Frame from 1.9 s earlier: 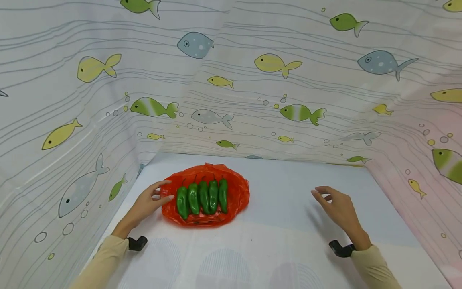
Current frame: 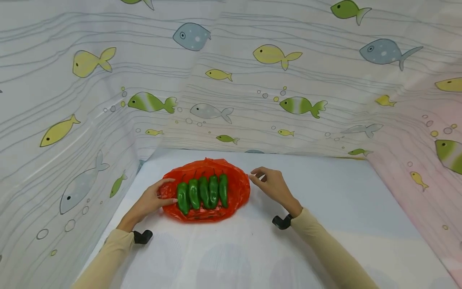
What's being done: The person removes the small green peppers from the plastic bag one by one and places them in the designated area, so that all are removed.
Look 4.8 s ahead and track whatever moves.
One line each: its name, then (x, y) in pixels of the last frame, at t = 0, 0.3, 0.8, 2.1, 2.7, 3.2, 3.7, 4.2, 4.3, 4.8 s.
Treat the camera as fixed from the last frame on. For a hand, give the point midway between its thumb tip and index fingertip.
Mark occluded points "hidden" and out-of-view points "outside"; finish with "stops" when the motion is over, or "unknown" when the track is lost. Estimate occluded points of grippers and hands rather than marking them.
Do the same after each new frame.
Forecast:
small green pepper: (224, 190) (224, 190) (224, 190) (223, 192) (223, 191) (223, 190) (226, 192) (230, 193) (231, 192) (237, 190)
right hand: (246, 177) (235, 177) (228, 175) (215, 180) (214, 180) (215, 178) (218, 181) (220, 181) (221, 181) (228, 178)

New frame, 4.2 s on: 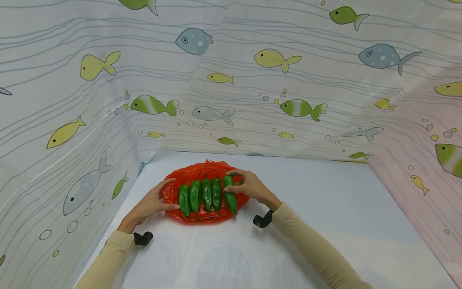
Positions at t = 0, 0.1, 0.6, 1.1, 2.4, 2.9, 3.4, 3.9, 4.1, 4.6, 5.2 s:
small green pepper: (230, 194) (231, 194) (237, 192) (249, 191) (276, 192) (282, 191) (282, 192) stops
right hand: (221, 183) (222, 182) (229, 180) (241, 179) (271, 180) (278, 179) (278, 181) (278, 181) (278, 181) (279, 182) (276, 174)

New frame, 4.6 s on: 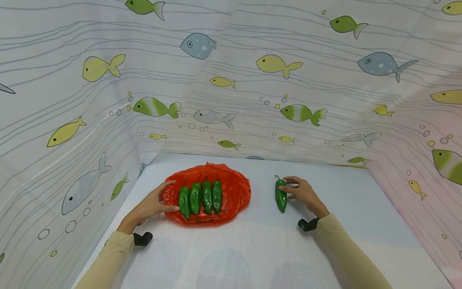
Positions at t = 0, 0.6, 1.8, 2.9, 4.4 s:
right hand: (279, 184) (276, 177) (249, 175) (218, 187) (210, 187)

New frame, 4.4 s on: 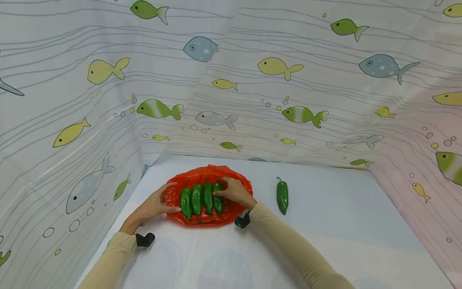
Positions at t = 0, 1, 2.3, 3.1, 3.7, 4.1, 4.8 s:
small green pepper: (219, 198) (219, 199) (223, 198) (231, 196) (237, 195) (244, 194) (255, 192)
right hand: (211, 188) (210, 189) (213, 186) (222, 184) (229, 182) (236, 182) (248, 179)

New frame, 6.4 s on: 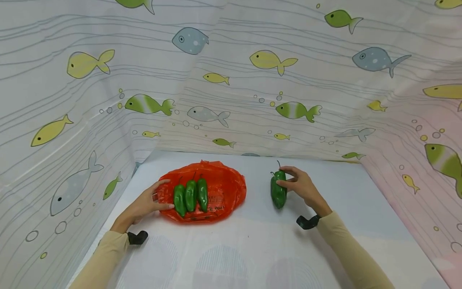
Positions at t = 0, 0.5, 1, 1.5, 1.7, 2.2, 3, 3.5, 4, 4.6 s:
small green pepper: (281, 189) (287, 190) (286, 190) (289, 191) (290, 192) (290, 193) (292, 196) stops
right hand: (275, 176) (282, 178) (282, 180) (283, 180) (284, 180) (284, 181) (279, 169) (268, 170) (257, 171) (244, 173)

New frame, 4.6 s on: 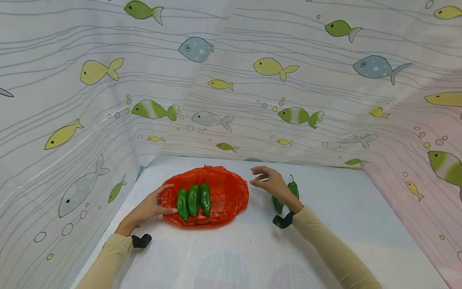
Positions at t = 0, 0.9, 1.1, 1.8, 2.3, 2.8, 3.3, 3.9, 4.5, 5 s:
right hand: (247, 177) (227, 182) (223, 183) (209, 188) (201, 189) (198, 191) (196, 189) (198, 189) (200, 188) (204, 188)

